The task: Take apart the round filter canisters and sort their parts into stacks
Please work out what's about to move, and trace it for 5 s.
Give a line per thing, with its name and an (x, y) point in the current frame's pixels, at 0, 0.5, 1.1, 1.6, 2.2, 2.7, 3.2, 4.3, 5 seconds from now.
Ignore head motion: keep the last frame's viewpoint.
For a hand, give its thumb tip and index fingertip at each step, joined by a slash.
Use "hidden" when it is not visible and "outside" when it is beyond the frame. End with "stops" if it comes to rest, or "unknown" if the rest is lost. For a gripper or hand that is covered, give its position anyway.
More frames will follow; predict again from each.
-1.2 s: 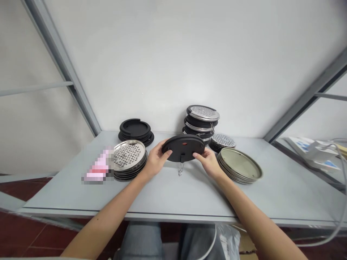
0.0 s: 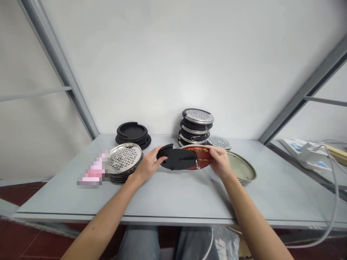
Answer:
black plastic holder: (177, 158) (164, 143) (168, 153) (178, 153) (173, 155) (174, 156) (146, 120) (133, 130) (133, 130)
perforated steel lid: (180, 150) (187, 145) (175, 167) (171, 166) stops
shallow round metal tray: (200, 156) (188, 149) hidden hidden hidden hidden hidden hidden hidden
left hand: (164, 157)/(165, 147) (156, 153)/(156, 145) (169, 161)/(173, 153) (170, 159)/(169, 146) (167, 161)/(171, 153) (169, 160)/(174, 150) (124, 127)/(121, 124) unknown
right hand: (207, 148)/(199, 147) (196, 152)/(193, 147) (183, 161)/(181, 150) (193, 156)/(191, 149) (184, 163)/(182, 149) (187, 160)/(183, 152) (157, 127)/(155, 120) (150, 135)/(143, 131) (148, 133)/(140, 130)

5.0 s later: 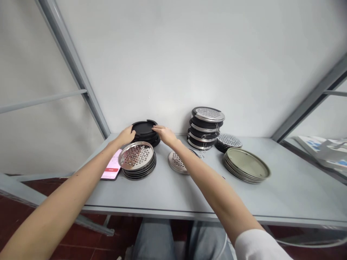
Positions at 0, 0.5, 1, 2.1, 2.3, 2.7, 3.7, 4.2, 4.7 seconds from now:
perforated steel lid: (180, 162) (180, 162) (190, 159) (190, 150) (197, 144) (190, 147) (182, 147) (160, 149) (142, 152)
left hand: (137, 130)/(136, 126) (139, 128)/(139, 122) (192, 176)/(182, 149) (182, 152)/(178, 143) (186, 156)/(179, 141) (192, 166)/(181, 139) (191, 162)/(172, 132) unknown
right hand: (159, 132)/(151, 129) (164, 131)/(159, 124) (201, 150)/(196, 148) (203, 148)/(197, 143) (211, 143)/(209, 138) (203, 145)/(203, 143) (200, 149)/(196, 150) (198, 154)/(195, 157) (196, 155)/(193, 155)

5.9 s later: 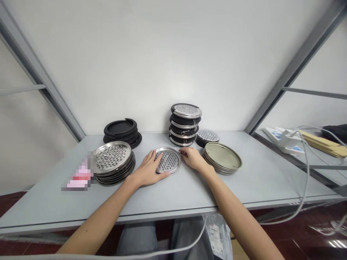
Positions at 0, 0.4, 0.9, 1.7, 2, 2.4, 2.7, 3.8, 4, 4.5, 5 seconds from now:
flat perforated filter disc: (166, 160) (167, 161) (169, 163) (176, 167) stops
shallow round metal tray: (166, 162) (167, 163) (169, 165) (176, 170) stops
left hand: (169, 173)/(162, 153) (169, 172)/(161, 152) (169, 175)/(159, 148) (171, 178)/(169, 155) stops

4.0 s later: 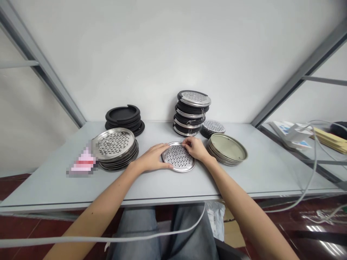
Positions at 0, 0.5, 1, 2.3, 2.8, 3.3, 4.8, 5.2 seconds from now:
flat perforated filter disc: (178, 157) (178, 156) (178, 155) (176, 155) (175, 155) (175, 155) (181, 148) (180, 138)
right hand: (184, 144)/(183, 145) (184, 143)/(183, 144) (184, 143)/(183, 144) (181, 144)/(181, 145) (182, 146)/(181, 147) (182, 143)/(181, 144) (186, 140)/(194, 136) (191, 133)/(199, 131)

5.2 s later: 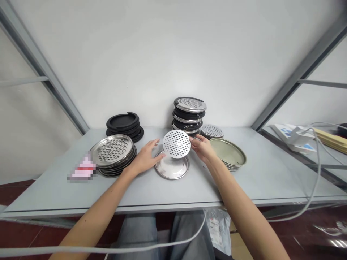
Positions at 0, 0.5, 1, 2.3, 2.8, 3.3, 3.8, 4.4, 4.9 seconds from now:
flat perforated filter disc: (177, 144) (173, 144) (170, 147) (212, 129) stops
shallow round metal tray: (172, 165) (172, 165) (172, 165) (171, 162) (172, 163) (168, 163) (183, 158) (227, 150) (226, 150)
left hand: (165, 155)/(163, 141) (163, 147)/(160, 144) (163, 148)/(160, 144) (161, 150)/(163, 152) (168, 168)/(168, 149) (157, 150)/(162, 147) (159, 144)/(163, 143) (163, 148)/(164, 149) (163, 150)/(165, 150)
right hand: (188, 139)/(196, 136) (186, 137)/(189, 133) (172, 165)/(173, 135) (210, 129)/(219, 122) (178, 150)/(174, 148) (179, 154)/(175, 151) (197, 178)/(185, 174) (224, 162)/(219, 157) (225, 159)/(220, 154)

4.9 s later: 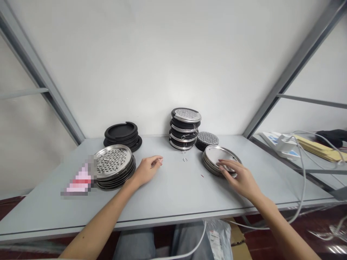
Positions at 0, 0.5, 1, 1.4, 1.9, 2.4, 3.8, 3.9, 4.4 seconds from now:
black plastic holder: (186, 118) (181, 117) (184, 114) (195, 105) (188, 120) (167, 153) (160, 154) (143, 140) (109, 125)
round metal canister with perforated lid: (187, 115) (183, 114) (184, 110) (199, 95) (186, 122) (172, 150) (180, 146) (175, 150) (161, 158)
left hand: (162, 160)/(164, 160) (160, 165)/(165, 165) (162, 167)/(166, 166) (162, 166)/(166, 166) (160, 159)/(152, 141) (156, 156)/(158, 148) (144, 156)/(153, 149) (131, 144)/(137, 135) (99, 128)/(96, 124)
right hand: (221, 167)/(217, 163) (180, 114)/(182, 105) (184, 115)/(182, 113) (204, 97)/(201, 102) (204, 107)/(203, 114) (179, 149)/(174, 147) (194, 139)/(189, 138) (190, 142)/(185, 140) (166, 167)/(161, 163)

